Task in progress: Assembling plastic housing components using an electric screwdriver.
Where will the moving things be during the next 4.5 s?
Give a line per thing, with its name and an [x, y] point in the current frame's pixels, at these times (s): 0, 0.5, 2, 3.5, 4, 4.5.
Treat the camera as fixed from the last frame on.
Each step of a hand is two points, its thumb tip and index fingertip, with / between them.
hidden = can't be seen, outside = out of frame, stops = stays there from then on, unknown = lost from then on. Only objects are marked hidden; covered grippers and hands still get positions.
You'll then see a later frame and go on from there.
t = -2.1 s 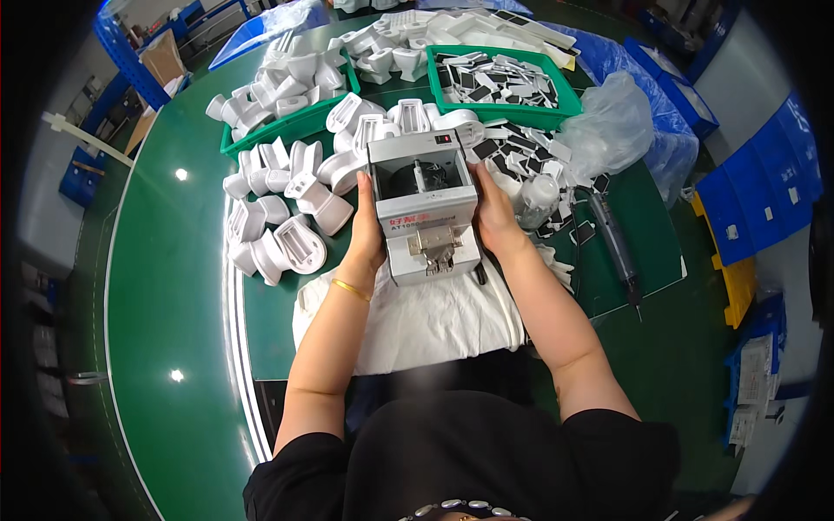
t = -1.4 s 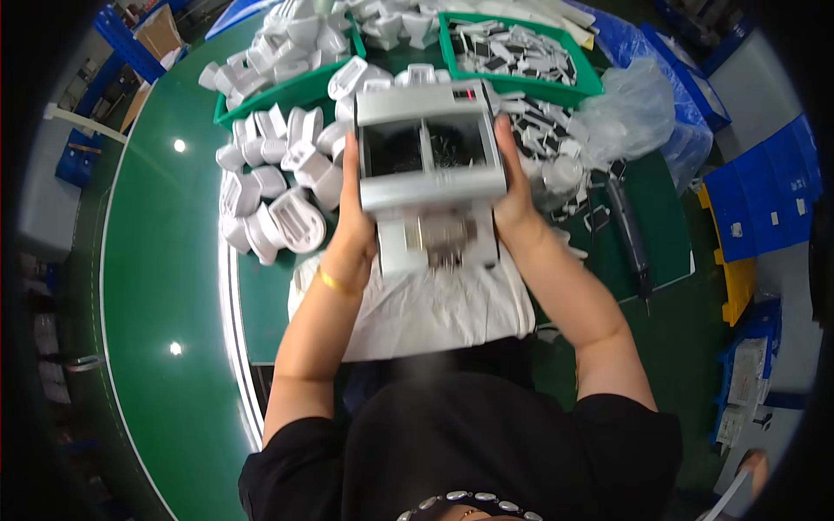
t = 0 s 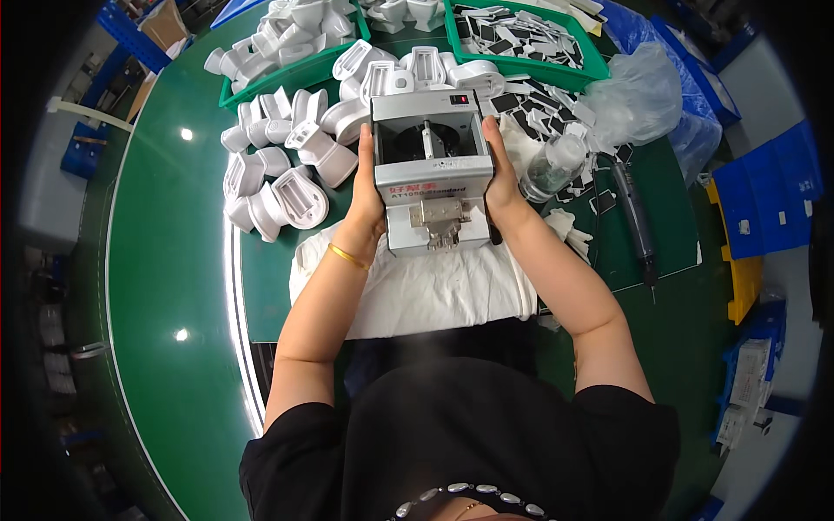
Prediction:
left hand: [362, 124]/[406, 126] [368, 123]/[406, 126] [369, 120]/[393, 101] [358, 153]/[368, 143] [376, 248]/[361, 217] [379, 244]/[364, 215]
right hand: [490, 118]/[453, 109] [484, 78]/[463, 73] [493, 126]/[471, 97] [504, 165]/[500, 158] [453, 263]/[455, 257] [501, 169]/[502, 166]

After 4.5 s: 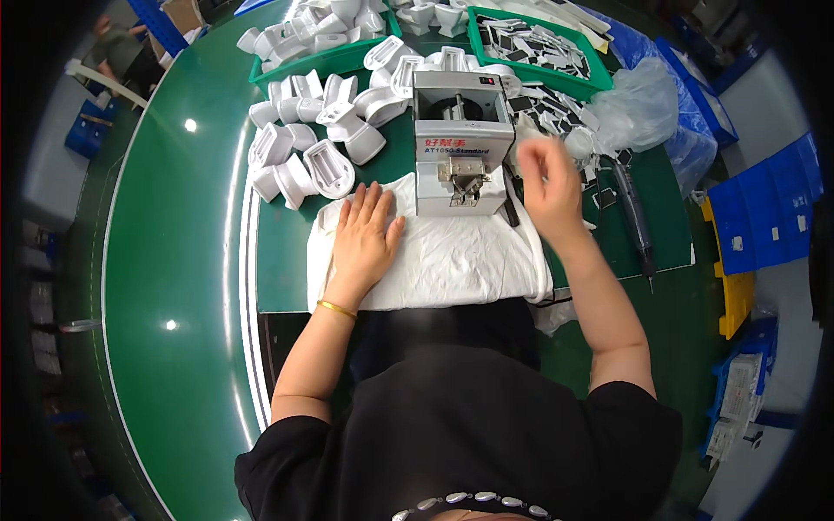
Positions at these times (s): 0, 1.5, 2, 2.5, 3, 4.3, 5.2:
white plastic housing: [328, 169] [451, 263] [475, 274] [466, 281] [462, 283] [475, 288] [492, 274]
white battery cover: hidden hidden hidden hidden hidden [478, 296] [494, 282]
left hand: [401, 220]/[388, 192] [461, 267]/[443, 223] [488, 315]/[466, 222] [484, 324]/[451, 222] [480, 327]/[445, 228] [486, 326]/[464, 232] [498, 308]/[473, 223]
right hand: [524, 153]/[524, 150] [442, 297]/[470, 246] [485, 283]/[460, 281] [585, 217]/[585, 216] [588, 181]/[592, 177] [491, 283]/[484, 261] [501, 269]/[499, 227]

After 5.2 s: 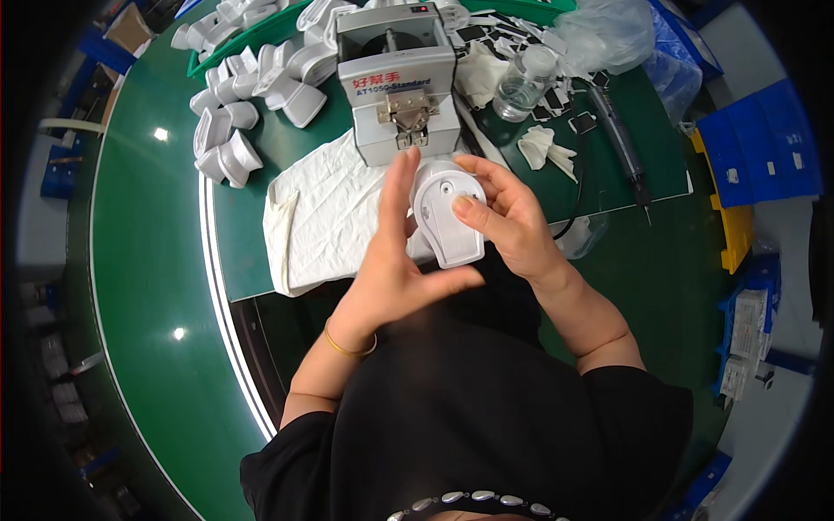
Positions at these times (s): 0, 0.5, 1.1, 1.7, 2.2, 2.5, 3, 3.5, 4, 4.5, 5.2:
white plastic housing: [450, 216] [443, 224] [441, 236] [430, 240] [429, 242] [428, 243] [429, 242] [427, 240] [403, 244] [371, 235] [162, 247]
white battery cover: [453, 225] [443, 231] [452, 246] [444, 251] [445, 255] [446, 256] [448, 255] [443, 251] [418, 245] hidden hidden
dark corded electric screwdriver: [618, 138] [611, 126] [508, 6] [436, 23] [522, 156] [515, 166] [505, 159] [577, 101] [607, 114] [591, 101] [605, 132]
left hand: [463, 254]/[413, 161] [455, 264]/[430, 189] [456, 270]/[458, 225] [448, 273]/[449, 229] [448, 273]/[449, 230] [447, 274]/[448, 230] [449, 275]/[447, 229] [448, 272]/[448, 228] [407, 275]/[431, 261] [359, 264]/[360, 228] [179, 254]/[166, 262]
right hand: [458, 208]/[454, 162] [606, 133]/[625, 120] [449, 13]/outside [388, 17]/outside [432, 178]/[442, 109] [425, 186]/[432, 125] [418, 182]/[426, 122] [540, 87]/[541, 47] [600, 131]/[621, 112] [583, 106]/[598, 90] [403, 203]/[397, 186]

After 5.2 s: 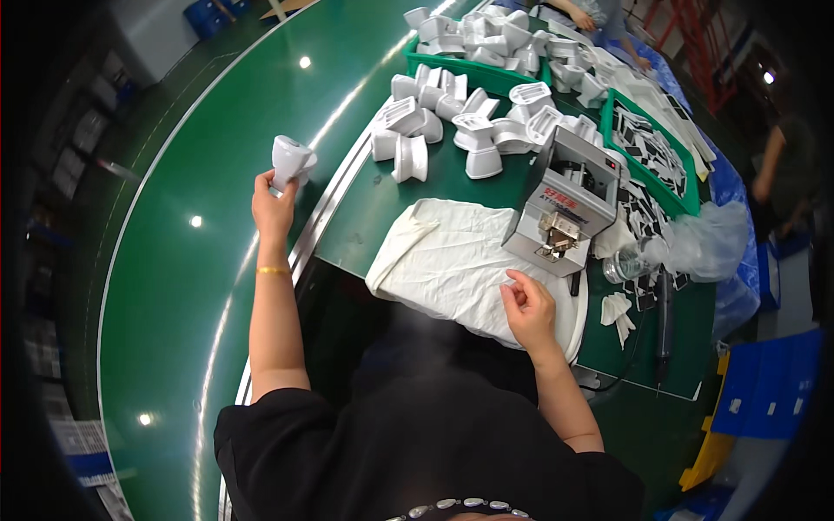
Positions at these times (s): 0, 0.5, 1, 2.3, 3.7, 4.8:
white plastic housing: [292, 162] [331, 98] stops
white plastic housing: [403, 155] [403, 155] [431, 183] [516, 309] [518, 320] [532, 334]
white battery cover: hidden hidden hidden [569, 322] [518, 324] [530, 339]
left hand: [295, 179]/[277, 174] [399, 184]/[351, 142] [410, 188]/[404, 154] [522, 264]/[535, 277] [528, 275]/[543, 276] [517, 368]/[547, 288]
right hand: [504, 288]/[509, 273] [509, 289]/[513, 279] [532, 285]/[539, 271] [587, 313]/[587, 295] [535, 309]/[549, 287] [655, 297]/[673, 288]

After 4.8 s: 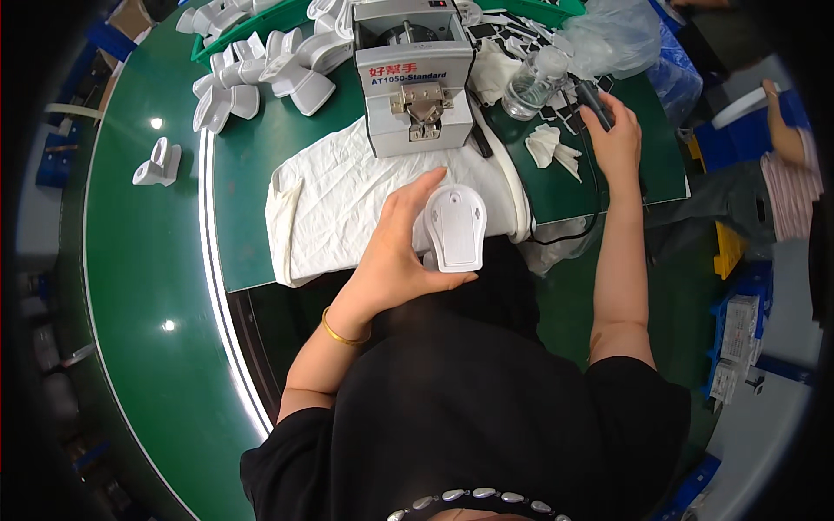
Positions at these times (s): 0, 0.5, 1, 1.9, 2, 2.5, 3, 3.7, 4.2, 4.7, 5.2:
white plastic housing: [455, 228] [450, 232] [404, 238] [320, 176] [320, 176] [320, 176] [320, 176] [320, 176] [320, 176] [324, 179] [429, 238]
white battery cover: [456, 234] [452, 240] [404, 242] [305, 165] [305, 165] [305, 165] [305, 165] [305, 165] [305, 165] [313, 165] [430, 244]
dark corded electric screwdriver: [601, 113] [625, 106] [511, 76] [495, 158] [501, 157] [485, 166] [498, 157] [516, 146] [501, 165] [501, 164] [547, 39]
left hand: [466, 271]/[438, 171] [457, 270]/[455, 205] [419, 275]/[387, 188] [332, 280]/[313, 277] [341, 304]/[341, 305] [399, 271]/[415, 280] unknown
right hand: [580, 110]/[595, 92] [608, 107]/[626, 113] [518, 77]/[499, 50] [514, 109]/[469, 111] [514, 105]/[472, 105] [507, 123]/[465, 126] [534, 168]/[476, 161] [555, 163]/[507, 150] [510, 120]/[471, 133] [513, 131]/[474, 140] [570, 44]/[527, 22]

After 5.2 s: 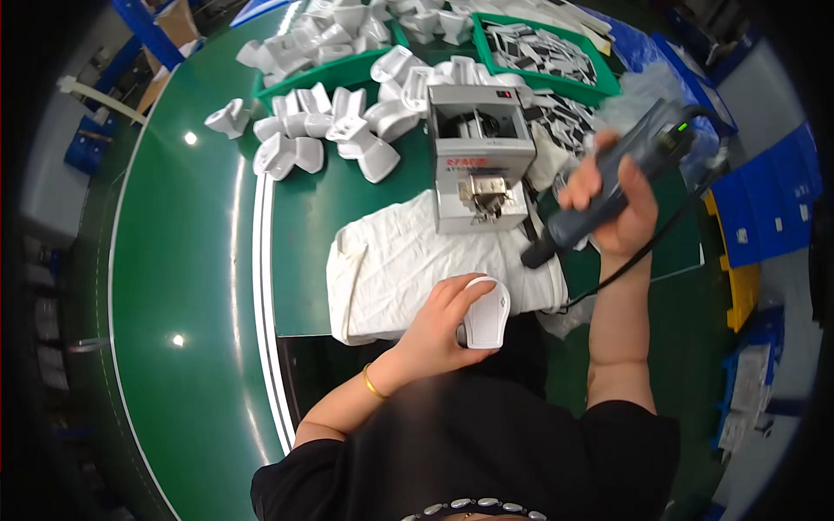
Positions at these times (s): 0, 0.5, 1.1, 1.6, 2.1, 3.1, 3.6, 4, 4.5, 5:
dark corded electric screwdriver: [615, 180] [561, 128] [590, 185] [587, 275] [576, 279] [583, 240] [605, 232] [666, 215] [629, 227] [576, 260]
left hand: [486, 345]/[489, 281] [489, 343]/[500, 300] stops
right hand: [625, 167]/[592, 137] [503, 164]/[513, 108] [529, 182]/[544, 138] [525, 285]/[551, 216] [523, 289]/[552, 230] [497, 270]/[514, 213] [569, 238]/[570, 185] [663, 184]/[664, 190] [700, 262]/[610, 173] [552, 266]/[549, 198]

